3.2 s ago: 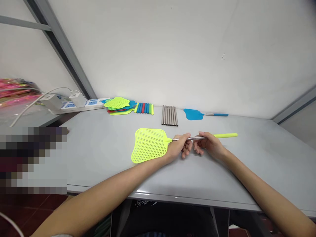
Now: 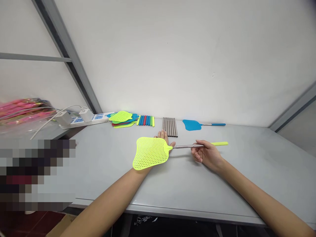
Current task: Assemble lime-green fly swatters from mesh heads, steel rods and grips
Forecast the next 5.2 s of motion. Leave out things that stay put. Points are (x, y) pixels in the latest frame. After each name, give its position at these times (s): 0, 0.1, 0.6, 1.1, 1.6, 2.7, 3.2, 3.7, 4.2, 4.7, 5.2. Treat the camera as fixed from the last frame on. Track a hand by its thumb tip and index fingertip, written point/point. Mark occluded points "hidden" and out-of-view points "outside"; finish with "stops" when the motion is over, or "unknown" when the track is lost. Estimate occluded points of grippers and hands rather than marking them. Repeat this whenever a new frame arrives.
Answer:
left hand: (172, 144)/(167, 133) (172, 144)/(167, 133) (174, 147)/(166, 135) (172, 144)/(165, 134) (171, 142)/(166, 133) (167, 135)/(168, 131) stops

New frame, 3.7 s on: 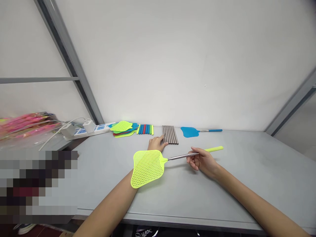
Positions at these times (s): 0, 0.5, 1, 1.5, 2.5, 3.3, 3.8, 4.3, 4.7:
lime-green fly swatter with steel rod and grip: (170, 159) (170, 158) (170, 158) (170, 158) (173, 152) (173, 154) (175, 149) (177, 142) (176, 148)
left hand: (168, 143)/(166, 137) (166, 143)/(166, 143) unknown
right hand: (192, 148)/(189, 162) (192, 147)/(189, 162) (192, 148)/(189, 162) (191, 148)/(188, 162) (196, 145)/(193, 158) (196, 145)/(193, 158) (197, 144)/(194, 155) (197, 144)/(195, 152) (195, 148)/(200, 157)

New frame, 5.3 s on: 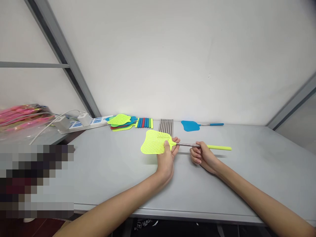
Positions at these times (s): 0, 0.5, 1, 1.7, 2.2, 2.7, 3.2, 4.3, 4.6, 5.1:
lime-green fly swatter with steel rod and grip: (178, 144) (176, 138) (168, 135) (167, 137) (167, 138) (167, 141) (169, 141) (172, 138) (171, 147) (175, 155)
left hand: (168, 141)/(173, 137) (166, 134)/(169, 131) (153, 132)/(162, 130) (154, 135)/(162, 132) (156, 135)/(162, 133) (157, 138)/(164, 135) (159, 138)/(167, 135) (150, 134)/(153, 130) (156, 139)/(158, 140) (160, 145)/(162, 148)
right hand: (195, 142)/(201, 153) (195, 138)/(194, 149) (203, 132)/(202, 138) (200, 140)/(200, 145) (199, 140)/(202, 150) (198, 141)/(201, 152) (197, 141)/(202, 153) (198, 144)/(201, 153) (195, 150)/(205, 158) (197, 155)/(202, 166)

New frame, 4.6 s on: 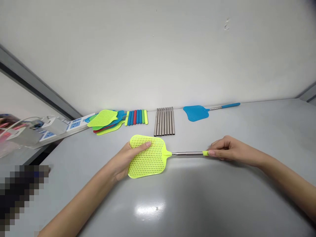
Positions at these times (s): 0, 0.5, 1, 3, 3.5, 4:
lime-green fly swatter with steel rod and grip: (174, 153) (181, 164) (188, 162) (190, 164) stops
left hand: (151, 145)/(155, 144) (158, 153)/(162, 155) (165, 150)/(171, 152) (162, 152)/(172, 151) stops
right hand: (209, 155)/(224, 164) (212, 159)/(219, 173) (215, 157)/(220, 171) (218, 155)/(227, 174) (215, 156)/(223, 172) (216, 155)/(230, 173)

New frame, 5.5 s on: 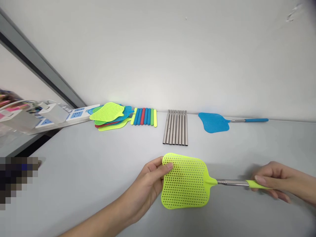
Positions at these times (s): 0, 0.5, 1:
lime-green fly swatter with steel rod and grip: (219, 182) (216, 193) (208, 189)
left hand: (173, 162)/(182, 158) (170, 172)/(176, 166) (178, 176)/(173, 165)

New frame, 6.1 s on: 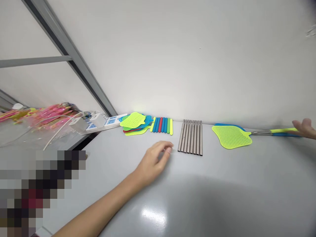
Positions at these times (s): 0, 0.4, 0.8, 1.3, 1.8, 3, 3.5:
lime-green mesh swatter head: (133, 120) (134, 119) (134, 120) (135, 119) (137, 119) (148, 133) (175, 169)
steel rod: (201, 138) (201, 138) (201, 138) (202, 137) (202, 144) (220, 154) (218, 148)
left hand: (169, 151)/(174, 148) (139, 129)/(138, 120) (134, 131)/(137, 123) (130, 128)/(135, 124) (134, 128)/(137, 125) (132, 128)/(135, 127) (168, 145)/(170, 146)

